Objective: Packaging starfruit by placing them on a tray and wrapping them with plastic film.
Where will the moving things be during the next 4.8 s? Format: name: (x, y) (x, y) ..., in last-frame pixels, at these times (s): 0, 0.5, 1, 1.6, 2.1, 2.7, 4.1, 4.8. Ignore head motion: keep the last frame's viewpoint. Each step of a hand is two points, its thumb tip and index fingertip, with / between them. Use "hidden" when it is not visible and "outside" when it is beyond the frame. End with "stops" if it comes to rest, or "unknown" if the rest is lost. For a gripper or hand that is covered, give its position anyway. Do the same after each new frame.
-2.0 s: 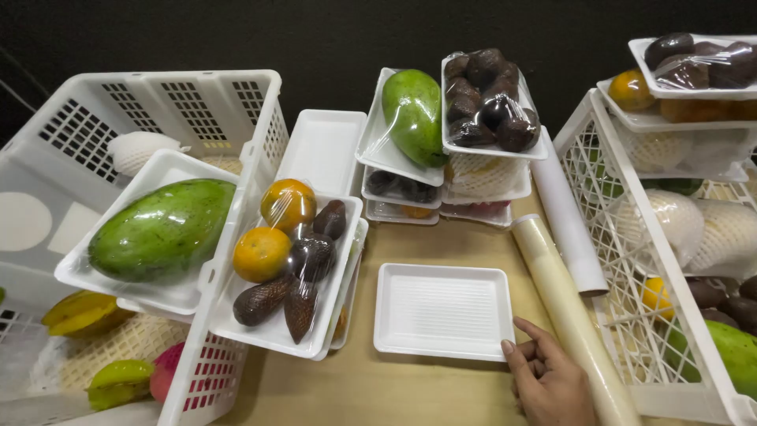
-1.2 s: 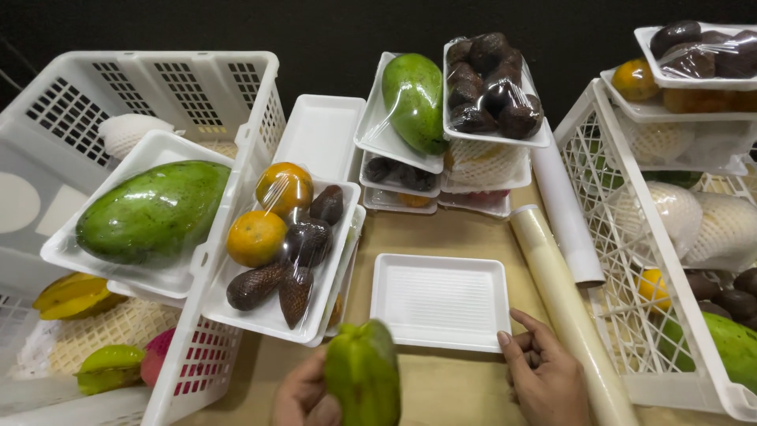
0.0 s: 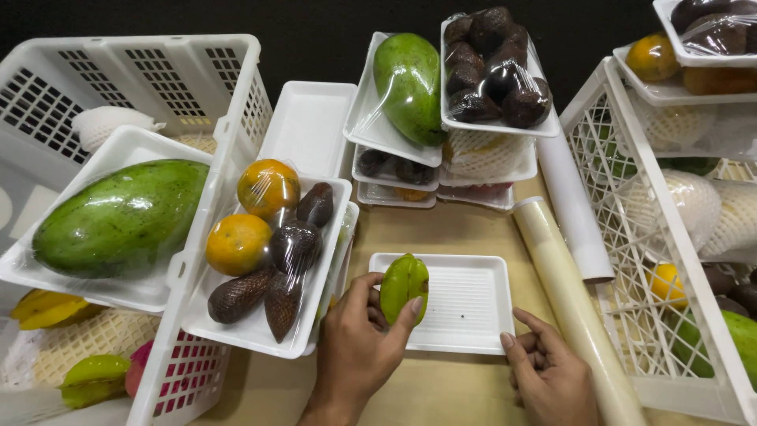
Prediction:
green starfruit with stem: (96, 380) (96, 380) (96, 380) (96, 380) (96, 380) (100, 378) (85, 382) (90, 361)
left hand: (415, 306)/(388, 284) (415, 296)/(385, 281) (424, 300)/(384, 276) (311, 395)/(305, 415) (57, 382)/(46, 341) (88, 398)/(113, 344) (89, 365)/(80, 367) (55, 258)/(71, 231)

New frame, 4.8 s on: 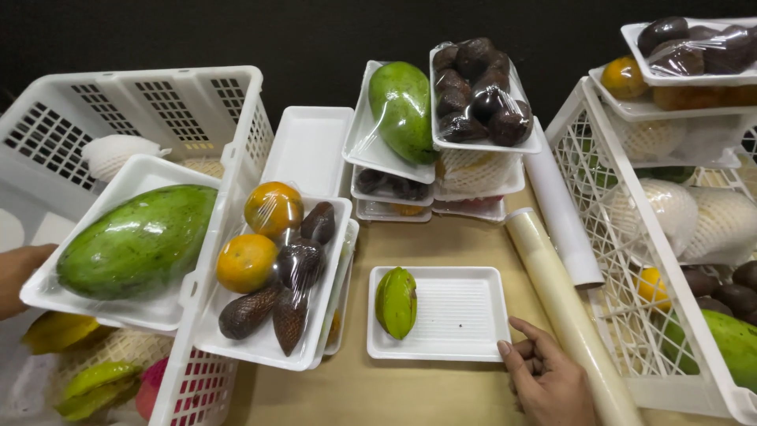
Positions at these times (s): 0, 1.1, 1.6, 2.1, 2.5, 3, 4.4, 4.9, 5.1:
yellow-green starfruit with brown edges: hidden hidden hidden (397, 420) (452, 325) (453, 301) (437, 299) stops

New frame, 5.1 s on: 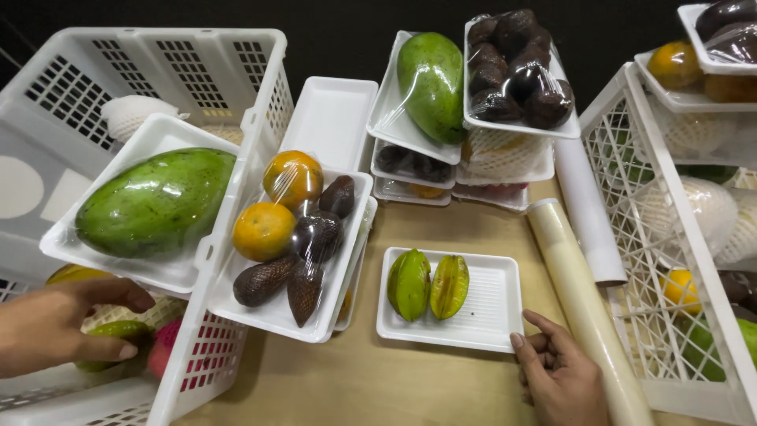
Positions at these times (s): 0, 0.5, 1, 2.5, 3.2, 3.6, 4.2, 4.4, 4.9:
green starfruit with stem: (115, 343) (134, 342) (113, 340) (290, 389) (528, 303) (526, 303) (499, 289) (492, 288) (482, 291)
left hand: (127, 352)/(145, 309) (158, 384)/(188, 320) (96, 375)/(121, 305) (242, 417)/(274, 375) (501, 313)/(509, 310) (509, 308)/(517, 311) (424, 303)/(415, 264) (424, 306)/(415, 267) (429, 309)/(416, 267)
right hand: (518, 339)/(525, 314) (519, 339)/(526, 314) (518, 338)/(524, 313) (514, 337)/(521, 311) (533, 337)/(529, 310) (509, 339)/(537, 302) (495, 314)/(526, 294) (486, 310)/(516, 292) (462, 323)/(498, 294)

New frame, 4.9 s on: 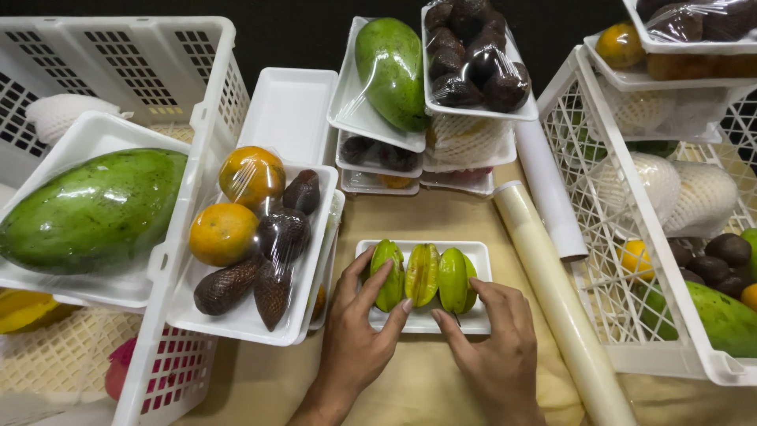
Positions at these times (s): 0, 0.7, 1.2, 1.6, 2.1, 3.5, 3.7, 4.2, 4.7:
roll of plastic film: (561, 298) (561, 298) (561, 298) (561, 298) (561, 298) (519, 337) (523, 346) (493, 337) (477, 296)
left hand: (406, 303)/(390, 261) (421, 316)/(384, 253) (410, 316)/(384, 270) (405, 314)/(375, 263) (388, 316)/(381, 300) (450, 356)/(448, 349) (431, 333)/(431, 344) (434, 255)/(436, 242) (426, 207)/(428, 214)
right hand: (440, 313)/(472, 281) (458, 318)/(482, 281) (482, 312)/(477, 285) (489, 312)/(486, 282) (522, 321)/(522, 314) (571, 397)/(496, 357) (565, 402)/(480, 356) (536, 383)/(470, 358) (504, 320)/(464, 318)

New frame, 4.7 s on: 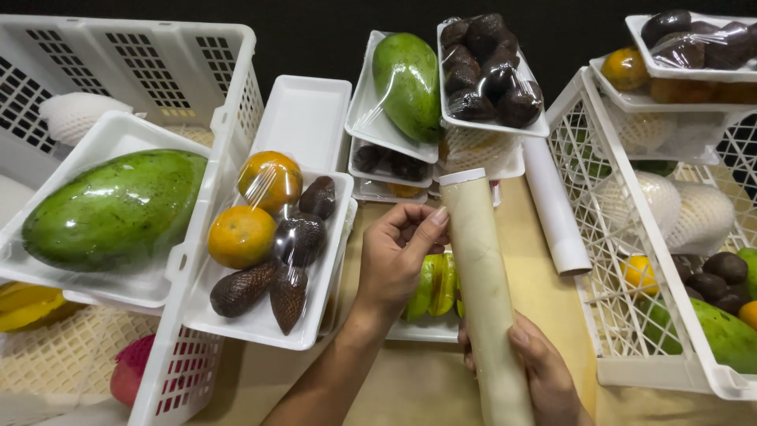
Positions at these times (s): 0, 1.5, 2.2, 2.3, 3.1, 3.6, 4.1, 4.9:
roll of plastic film: (486, 305) (490, 302) (522, 301) (522, 302) (515, 296) (528, 289) (448, 307) (450, 311)
left hand: (442, 216)/(443, 222) (411, 207)/(399, 204) (456, 257)/(470, 231) (467, 259)/(473, 236) (451, 239)/(453, 244) (457, 245)/(454, 230) (463, 325)/(448, 286) (443, 325)/(440, 269)
right hand: (515, 330)/(473, 327) (506, 343)/(490, 308) (549, 347)/(520, 301) (551, 346)/(523, 296) (536, 332)/(511, 295) (533, 326)/(531, 285) (452, 384)/(481, 298) (490, 266)/(474, 275)

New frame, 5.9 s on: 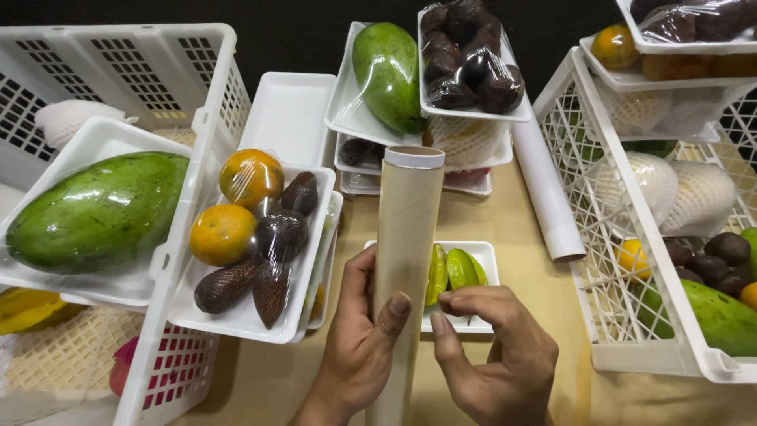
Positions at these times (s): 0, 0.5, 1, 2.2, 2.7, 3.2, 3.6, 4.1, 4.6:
roll of plastic film: (402, 290) (411, 292) (409, 294) (411, 291) (419, 295) (428, 300) (422, 298) (413, 297) (395, 292)
left hand: (403, 297)/(393, 252) (429, 305)/(395, 258) (423, 301)/(395, 257) (422, 305)/(398, 259) (438, 333)/(408, 267) (445, 340)/(416, 276) (423, 323)/(413, 276) (411, 312)/(409, 272) (422, 327)/(405, 261)
right hand: (436, 313)/(452, 303) (434, 306)/(456, 302) (439, 318)/(481, 303) (453, 308)/(469, 301) (452, 326)/(445, 319) (457, 332)/(458, 333) (455, 330)/(455, 311) (454, 307)/(478, 296) (465, 290)/(486, 275)

